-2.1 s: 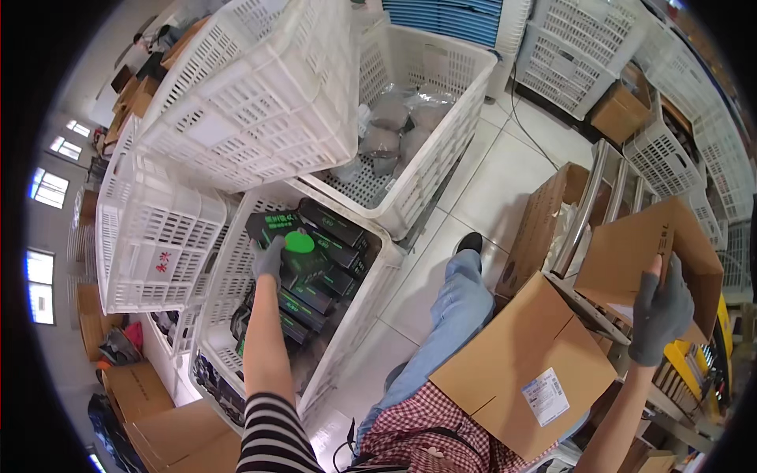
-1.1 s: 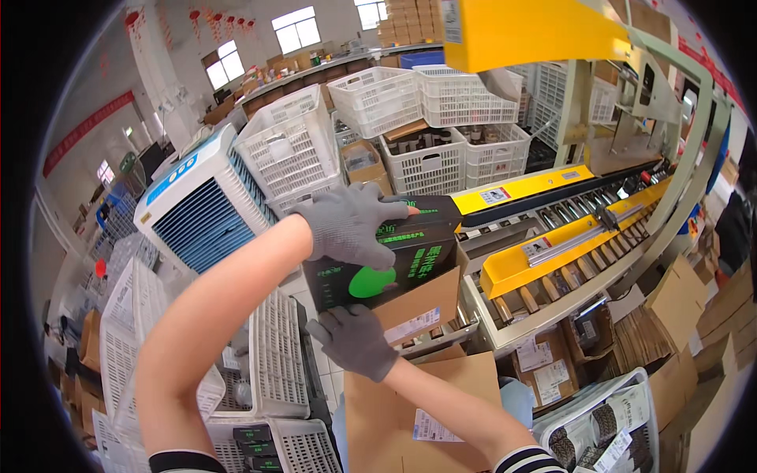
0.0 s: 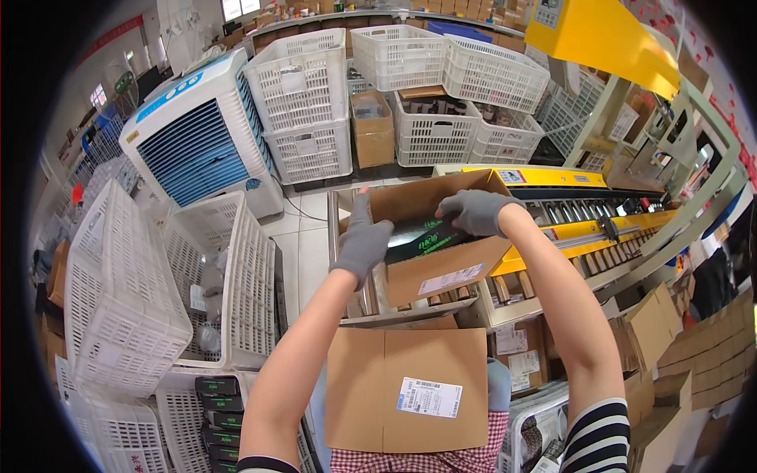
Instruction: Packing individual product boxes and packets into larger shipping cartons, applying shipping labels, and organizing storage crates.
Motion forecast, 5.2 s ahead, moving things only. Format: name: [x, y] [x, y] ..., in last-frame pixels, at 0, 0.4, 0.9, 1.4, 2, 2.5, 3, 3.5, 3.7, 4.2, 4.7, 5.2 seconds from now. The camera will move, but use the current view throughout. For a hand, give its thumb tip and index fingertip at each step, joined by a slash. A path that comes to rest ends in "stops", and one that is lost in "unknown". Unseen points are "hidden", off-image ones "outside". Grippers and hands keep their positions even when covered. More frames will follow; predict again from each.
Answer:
brown cardboard shipping carton: [428, 236] [420, 241] [434, 239] [442, 220] [456, 208] [474, 190] [430, 194] [438, 191] [454, 186] [659, 245] stops
pair of black and green product boxes: [423, 238] [438, 239] [452, 237] [425, 227] [427, 217] [450, 198] [463, 198] [470, 199] [470, 197] [531, 188] hidden hidden
left hand: [388, 227]/[366, 189] [397, 225]/[380, 181] [410, 224]/[391, 183] [386, 204]/[352, 186] [373, 186]/[358, 177] [405, 160]/[384, 151] [406, 270]/[389, 205] [414, 268]/[395, 203] [418, 265]/[404, 203] [420, 274]/[413, 233] [326, 389]/[324, 380] [307, 373]/[298, 354]
right hand: [454, 228]/[443, 217] [472, 241]/[457, 228] [489, 242]/[472, 212] [482, 196]/[481, 180] [494, 186]/[489, 174] [509, 177]/[501, 168] [517, 173]/[515, 163] [521, 174]/[517, 163] [524, 175]/[517, 164] [607, 198]/[607, 187] [490, 382]/[490, 372] [516, 385]/[519, 360]

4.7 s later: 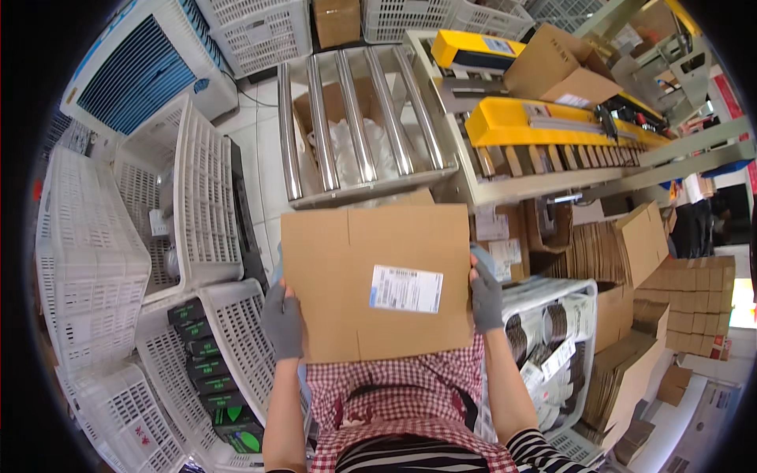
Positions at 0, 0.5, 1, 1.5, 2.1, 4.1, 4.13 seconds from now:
brown cardboard shipping carton: [377, 283] [385, 272] [375, 265] [370, 269] [384, 301] [238, 158] [240, 159]
left hand: [287, 293]/[285, 283] [254, 281]/[244, 259] [221, 272]/[177, 228] [311, 284]/[241, 223] [426, 351]/[424, 257] [225, 362]/[216, 319] [226, 361]/[219, 320]
right hand: [470, 274]/[469, 261] [504, 281]/[506, 250] [494, 300]/[510, 214] [448, 341]/[457, 262] [459, 290]/[484, 230] [262, 133]/[275, 116] [263, 133]/[275, 117]

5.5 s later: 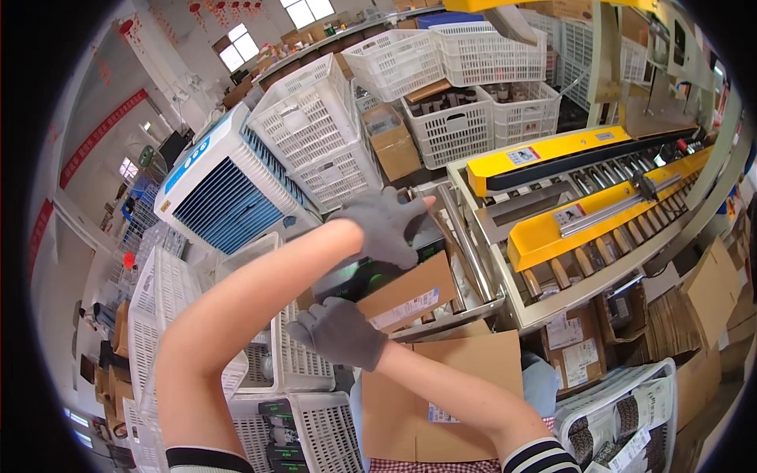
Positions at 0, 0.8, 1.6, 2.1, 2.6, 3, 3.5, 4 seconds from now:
brown cardboard shipping carton: [384, 274] [374, 269] [499, 189] [544, 166] [544, 166] [544, 166] hidden hidden
brown cardboard shipping carton: [441, 399] [441, 399] [441, 399] [441, 399] [437, 398] [411, 380] [432, 365] [427, 408]
pair of black and green product boxes: [373, 266] [383, 274] [514, 182] hidden hidden hidden hidden hidden
left hand: [403, 260]/[423, 205] [341, 262]/[321, 255] [409, 209]/[408, 207] [355, 385]/[352, 381] [357, 396]/[354, 386] [275, 368]/[273, 343] [358, 392]/[338, 347] [346, 387]/[348, 355]
right hand: [306, 333]/[305, 327] [431, 234]/[427, 214] [554, 145]/[552, 142] [550, 339]/[555, 320] [527, 378]/[533, 355] [513, 385]/[520, 342] [527, 394]/[533, 344] [513, 408]/[516, 359]

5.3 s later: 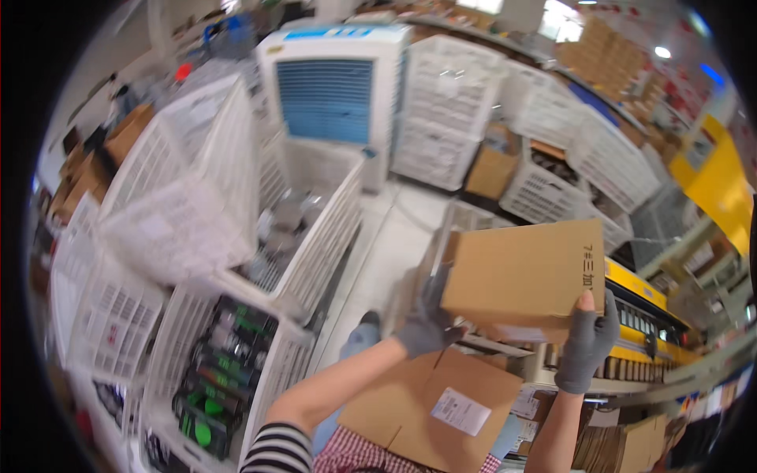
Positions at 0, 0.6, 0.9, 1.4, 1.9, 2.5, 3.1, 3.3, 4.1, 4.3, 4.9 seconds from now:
brown cardboard shipping carton: [525, 279] [498, 285] [497, 288] [497, 284] [543, 296] [529, 282] [514, 279] [516, 276] [600, 282] [615, 281] [615, 281]
brown cardboard shipping carton: [431, 406] [431, 406] [431, 406] [431, 406] [431, 406] [431, 406] [431, 406] [431, 406] [431, 406] [431, 406] [490, 364]
pair of black and green product boxes: hidden [217, 369] [223, 364] [221, 344] [592, 248] [566, 292] [534, 283] [538, 281] [608, 279] hidden hidden
left hand: [468, 327]/[468, 277] [238, 352]/[211, 359] [243, 350]/[214, 367] [218, 357]/[190, 345] [530, 265]/[582, 191] [534, 287]/[569, 260] [507, 260]/[483, 228] [515, 261]/[476, 221] [574, 247]/[546, 228] [398, 302]/[391, 284] [407, 322]/[404, 312]
right hand: [584, 296]/[587, 288] [499, 275]/[513, 273] [509, 283]/[522, 279] [500, 278]/[515, 272] [472, 284]/[489, 280] [476, 282]/[491, 280] [579, 291]/[582, 271] [580, 289]/[582, 269] [651, 302]/[652, 295] [579, 393]/[580, 384] [561, 405]/[570, 394]

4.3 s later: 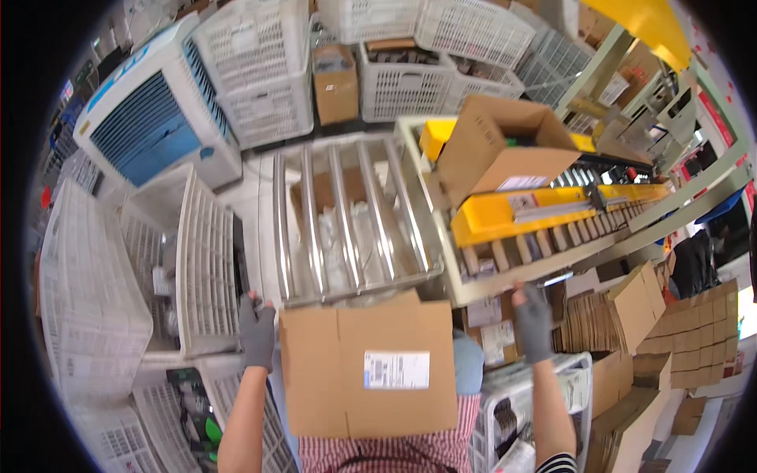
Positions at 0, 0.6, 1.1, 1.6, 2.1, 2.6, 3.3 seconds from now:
brown cardboard shipping carton: [369, 369] [366, 332] [349, 340] [365, 357] [376, 369] [358, 355] [326, 205]
left hand: [271, 297]/[259, 283] [253, 334]/[253, 321] [294, 327]/[235, 282] [325, 350]/[263, 298] [409, 415]/[405, 329] [361, 433]/[351, 364] [334, 287]/[300, 256]
right hand: [524, 296]/[522, 282] [495, 334]/[501, 315] [515, 315]/[498, 288] [470, 372]/[467, 309] [439, 363]/[471, 314] [453, 328]/[441, 314] [276, 213]/[256, 173]

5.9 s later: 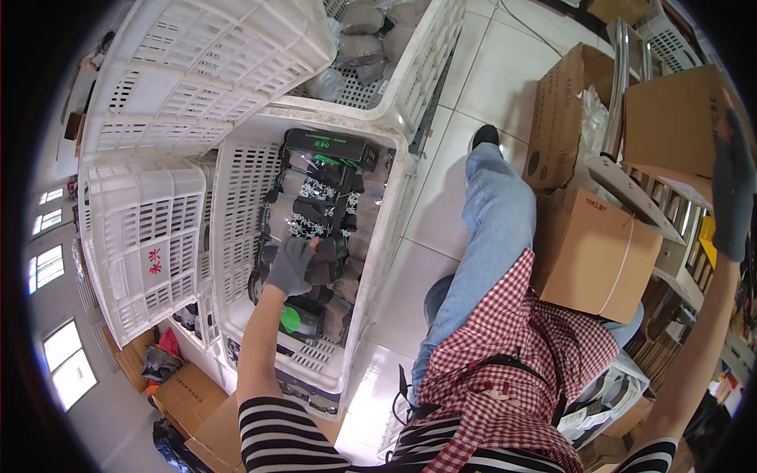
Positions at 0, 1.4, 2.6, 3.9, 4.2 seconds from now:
pair of black and green product boxes: [305, 260] hidden [744, 161] [756, 224] hidden

